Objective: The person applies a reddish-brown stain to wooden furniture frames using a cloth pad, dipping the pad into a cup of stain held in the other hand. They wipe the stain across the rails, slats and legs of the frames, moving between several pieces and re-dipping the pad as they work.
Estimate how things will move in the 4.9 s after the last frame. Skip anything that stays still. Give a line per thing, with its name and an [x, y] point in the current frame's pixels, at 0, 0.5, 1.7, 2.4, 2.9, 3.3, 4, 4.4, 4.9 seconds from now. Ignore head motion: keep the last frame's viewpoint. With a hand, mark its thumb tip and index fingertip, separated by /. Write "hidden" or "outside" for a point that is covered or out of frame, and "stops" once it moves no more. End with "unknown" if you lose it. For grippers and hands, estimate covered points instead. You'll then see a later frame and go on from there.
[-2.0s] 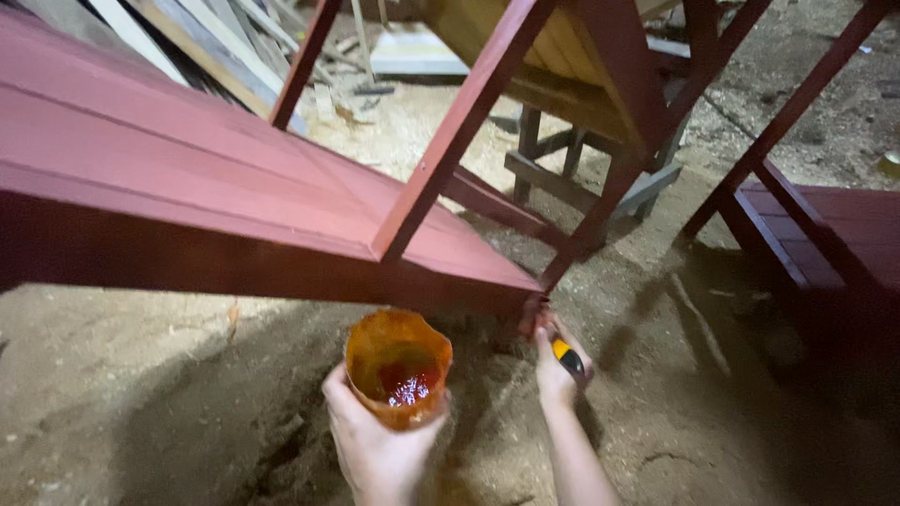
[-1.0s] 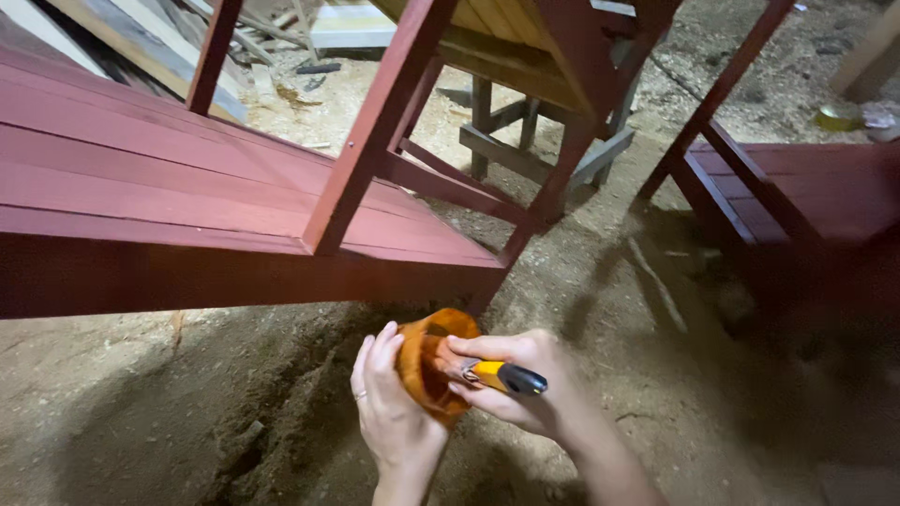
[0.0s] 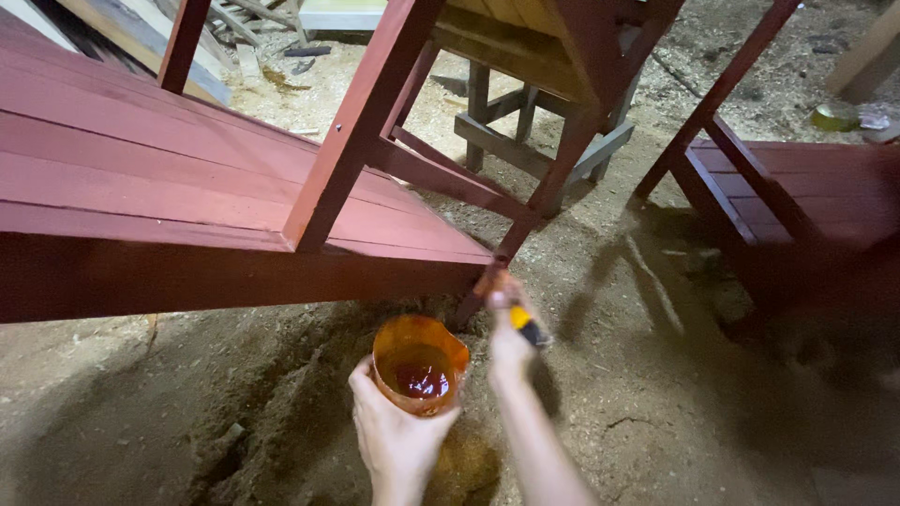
orange plastic stain cup: [419, 365] [413, 362] [334, 378] [365, 371] [368, 370] [353, 375] [356, 370] [326, 382] [342, 341]
yellow-handled brush with cloth pad: [512, 304] [532, 311] [402, 361] [533, 308] [486, 318] [444, 315] [545, 312] [381, 325] [428, 187]
left hand: [460, 392]/[372, 354] [454, 395]/[372, 364] [401, 394]/[308, 386] [410, 401]/[362, 375] [413, 398]/[353, 368] [399, 402]/[307, 372] [401, 394]/[327, 362] [385, 395]/[305, 362] [389, 363]/[278, 334]
right hand: [498, 292]/[516, 277] [527, 304]/[539, 292] [382, 358]/[395, 322] [527, 301]/[540, 291] [484, 318]/[501, 300] [431, 319]/[448, 296] [536, 292]/[557, 281] [362, 318]/[385, 287] [415, 189]/[434, 153]

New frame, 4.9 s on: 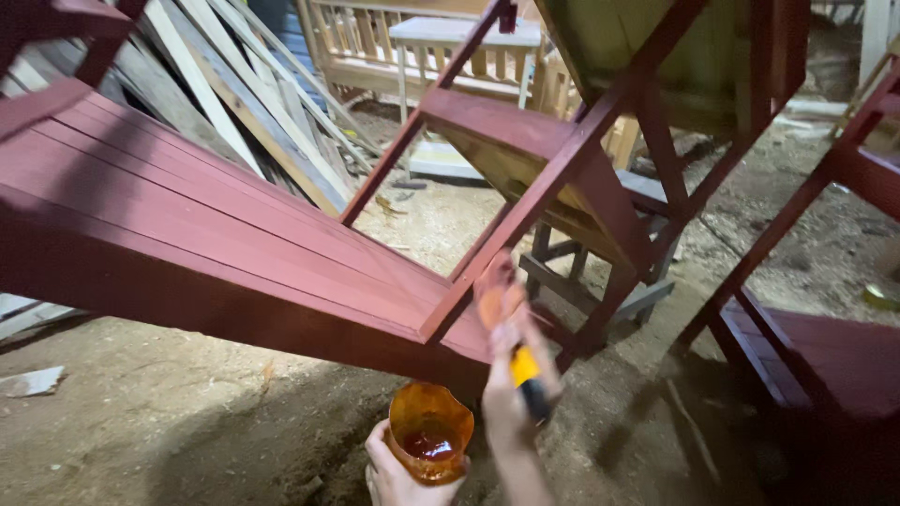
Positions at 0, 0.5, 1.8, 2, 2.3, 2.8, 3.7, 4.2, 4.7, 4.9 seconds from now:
orange plastic stain cup: [429, 432] [417, 437] [508, 362] [499, 364] [489, 367] [489, 359] [465, 397] [477, 399] [503, 406] [510, 408]
yellow-handled brush with cloth pad: [512, 333] [520, 324] [622, 312] [615, 319] [606, 316] [623, 311] [548, 286] [535, 287] [548, 291] [581, 326]
left hand: [460, 457]/[387, 416] [445, 451]/[375, 418] [536, 387]/[463, 321] [523, 389]/[454, 329] [519, 394]/[447, 334] [509, 387]/[441, 332] [490, 425]/[426, 371] [501, 425]/[437, 374] [527, 435]/[462, 379] [534, 435]/[471, 381]
right hand: [504, 334]/[518, 312] [515, 331]/[525, 301] [617, 327]/[592, 294] [606, 332]/[584, 301] [599, 328]/[580, 300] [623, 319]/[605, 294] [550, 269]/[546, 269] [533, 283]/[529, 274] [545, 292]/[542, 282] [577, 321]/[584, 315]

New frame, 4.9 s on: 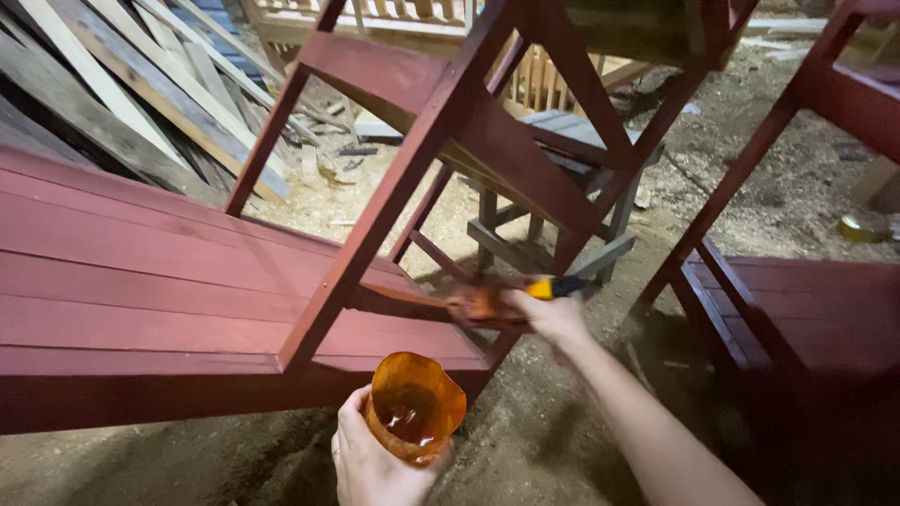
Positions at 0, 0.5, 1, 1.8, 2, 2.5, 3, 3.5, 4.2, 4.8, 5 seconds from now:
orange plastic stain cup: [415, 408] [449, 396] [460, 390] [455, 388] [453, 387] [433, 388] [441, 376] [435, 412] [440, 414] stops
yellow-handled brush with cloth pad: [509, 297] [503, 299] [551, 316] [485, 368] [487, 366] [529, 332] [546, 303] [527, 294] [506, 294] [532, 308] [528, 308]
left hand: [445, 435]/[367, 380] [472, 430]/[406, 372] [491, 424]/[418, 359] [483, 411]/[416, 347] [482, 410]/[416, 346] [472, 420]/[396, 356] [464, 403]/[393, 354] [470, 444]/[388, 387] [477, 442]/[398, 391] stops
right hand: [502, 292]/[513, 282] [492, 308]/[497, 292] [555, 321]/[549, 306] [469, 403]/[453, 365] [472, 400]/[457, 363] [521, 344]/[517, 322] [559, 291]/[550, 285] [527, 278]/[534, 277] [492, 294]/[504, 282] [519, 311]/[522, 301] [513, 303]/[519, 298]

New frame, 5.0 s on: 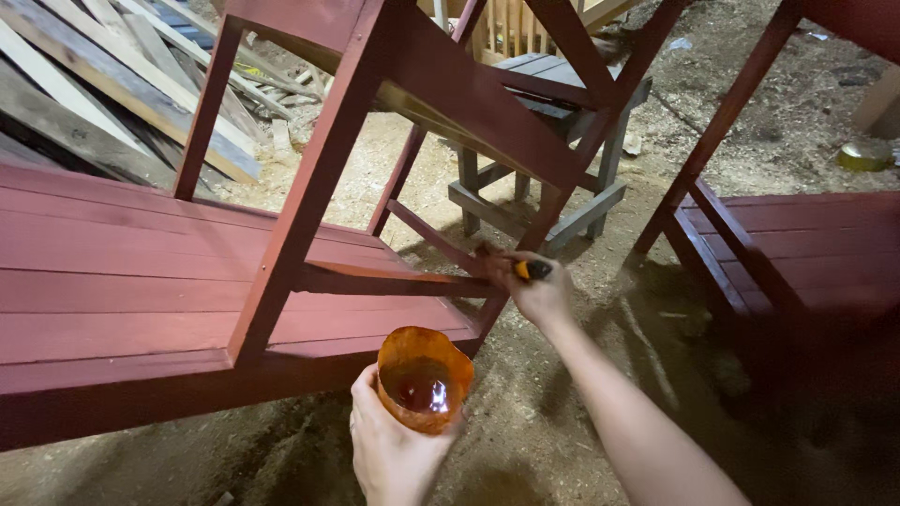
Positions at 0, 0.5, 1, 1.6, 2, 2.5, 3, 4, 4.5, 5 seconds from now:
orange plastic stain cup: [422, 379] [395, 385] [379, 389] [349, 393] [339, 397] [346, 395] [346, 395] [364, 386] [368, 392] [370, 394]
yellow-handled brush with cloth pad: [510, 266] [464, 257] [413, 244] [441, 301] [389, 273] [398, 265] [382, 290] [447, 292] [545, 307] [417, 310]
left hand: [460, 405]/[377, 361] [439, 407]/[346, 368] [424, 412]/[329, 374] [392, 415]/[298, 382] [383, 417]/[284, 382] [394, 415]/[292, 378] [393, 414]/[291, 377] [406, 412]/[313, 376] [413, 416]/[315, 376] [417, 419]/[321, 386]
right hand: [494, 261]/[500, 256] [454, 257]/[461, 243] [409, 251]/[410, 231] [440, 313]/[420, 301] [387, 288]/[369, 275] [411, 284]/[397, 259] [393, 303]/[375, 285] [440, 295]/[450, 268] [529, 284]/[546, 267] [413, 321]/[416, 286]

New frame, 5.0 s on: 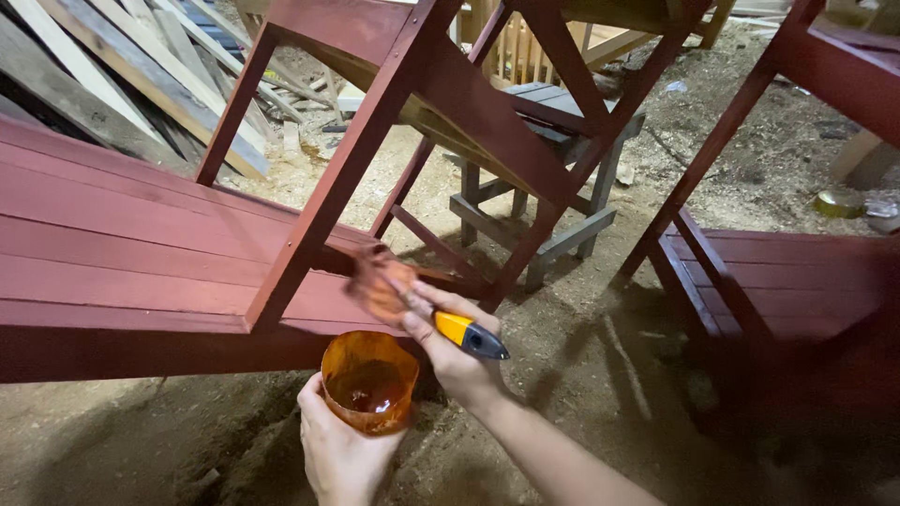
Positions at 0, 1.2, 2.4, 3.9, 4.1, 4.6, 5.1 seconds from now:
orange plastic stain cup: [368, 382] [426, 371] [407, 398] [377, 415] [367, 414] [351, 419] [336, 421]
yellow-handled brush with cloth pad: [419, 308] [529, 316] [513, 351] [468, 325] [497, 332] [463, 322] [418, 313]
left hand: [410, 409]/[324, 372] [448, 400]/[380, 342] [432, 432]/[366, 380] [404, 445]/[335, 403] [397, 440]/[324, 400] [381, 445]/[307, 409] [372, 446]/[287, 410]
right hand: [415, 317]/[420, 286] [526, 326]/[517, 302] [516, 359]/[496, 337] [463, 336]/[461, 312] [483, 341]/[484, 327] [447, 326]/[443, 307] [403, 314]/[418, 296]

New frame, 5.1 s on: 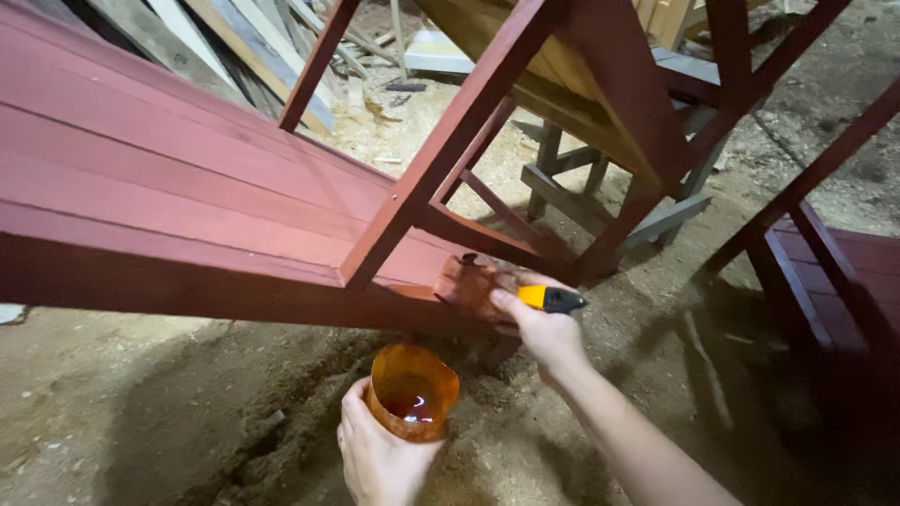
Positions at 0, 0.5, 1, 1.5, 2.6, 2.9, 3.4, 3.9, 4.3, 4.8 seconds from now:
orange plastic stain cup: [411, 392] [403, 389] [418, 387] [430, 390] [471, 380] [508, 381] [540, 352] [565, 345] [552, 347] [553, 342]
yellow-handled brush with cloth pad: [505, 292] [480, 282] [518, 303] [532, 322] [595, 300] [576, 358] [654, 354] [657, 241] [645, 213] [619, 267]
left hand: [445, 422]/[364, 375] [435, 416]/[355, 374] [445, 418]/[373, 371] [464, 419]/[387, 370] [490, 415]/[427, 351] [525, 405]/[469, 343] [561, 385]/[505, 318] [588, 383]/[522, 309] [570, 382]/[510, 308] [575, 378]/[512, 304]
right hand: [490, 292]/[504, 274] [468, 283]/[476, 260] [505, 305]/[516, 289] [536, 319]/[520, 306] [592, 308]/[586, 286] [572, 377]/[555, 347] [681, 375]/[639, 339] [661, 250]/[641, 230] [672, 233]/[621, 207] [643, 263]/[607, 242]

